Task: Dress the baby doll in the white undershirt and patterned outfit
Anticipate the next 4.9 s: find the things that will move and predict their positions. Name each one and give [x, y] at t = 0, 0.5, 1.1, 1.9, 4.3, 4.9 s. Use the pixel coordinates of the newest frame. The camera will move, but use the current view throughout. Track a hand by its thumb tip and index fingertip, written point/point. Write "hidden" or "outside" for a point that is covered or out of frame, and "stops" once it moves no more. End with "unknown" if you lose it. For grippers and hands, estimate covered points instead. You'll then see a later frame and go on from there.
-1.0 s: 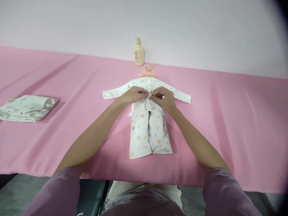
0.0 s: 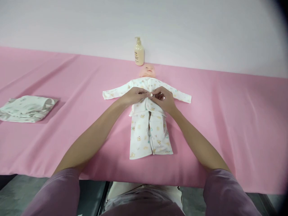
left hand: [156, 96]/[150, 99] [152, 95]/[149, 99] [145, 88]/[148, 84] [151, 86]/[151, 85] [150, 83]/[148, 86] [151, 80]/[149, 78]
right hand: [147, 97]/[153, 96] [150, 97]/[155, 96] [145, 87]/[155, 88] [154, 87]/[156, 84] [148, 84]/[152, 83] [152, 80]/[151, 78]

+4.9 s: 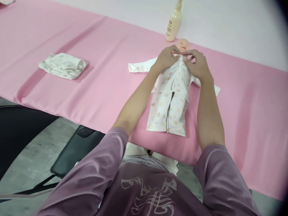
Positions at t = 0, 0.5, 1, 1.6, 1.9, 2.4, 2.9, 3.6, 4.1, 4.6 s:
left hand: [181, 59]/[180, 57] [182, 55]/[180, 57] [178, 58]/[180, 57] [185, 53]/[181, 57] [183, 56]/[180, 55] [184, 54]/[177, 57] [182, 59]/[179, 56] [176, 61]/[178, 57] [178, 62]/[177, 59] [179, 62]/[177, 57]

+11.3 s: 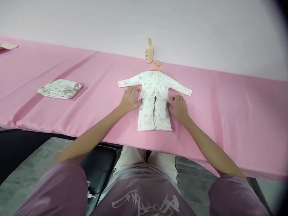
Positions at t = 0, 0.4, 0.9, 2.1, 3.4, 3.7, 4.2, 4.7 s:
left hand: [143, 100]/[141, 94] [139, 100]/[134, 102] [138, 101]/[135, 103] [148, 130]/[149, 124] [139, 131]/[138, 129] [139, 131]/[138, 128] [138, 121]/[138, 120] [156, 82]/[154, 83]
right hand: [170, 103]/[170, 101] [169, 104]/[174, 107] [171, 105]/[176, 109] [163, 133]/[167, 129] [155, 128]/[152, 126] [155, 130]/[152, 127] [161, 118]/[161, 115] [159, 85]/[161, 84]

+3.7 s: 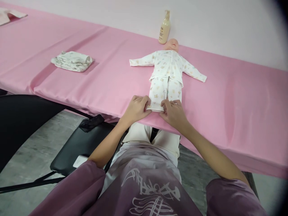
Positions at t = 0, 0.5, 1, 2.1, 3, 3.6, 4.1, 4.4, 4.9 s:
left hand: [147, 110]/[148, 106] [149, 98]/[149, 98] [169, 63]/[167, 64] [174, 69]/[168, 68] [153, 82]/[150, 77] [151, 81]/[146, 83] [160, 62]/[160, 63] [169, 64]/[168, 65] [168, 65]/[167, 67]
right hand: [164, 111]/[162, 107] [173, 97]/[173, 94] [172, 66]/[175, 66] [169, 83]/[175, 76] [181, 88]/[182, 85] [181, 90]/[188, 91] [179, 66]/[182, 68] [171, 66]/[174, 67] [170, 65]/[173, 68]

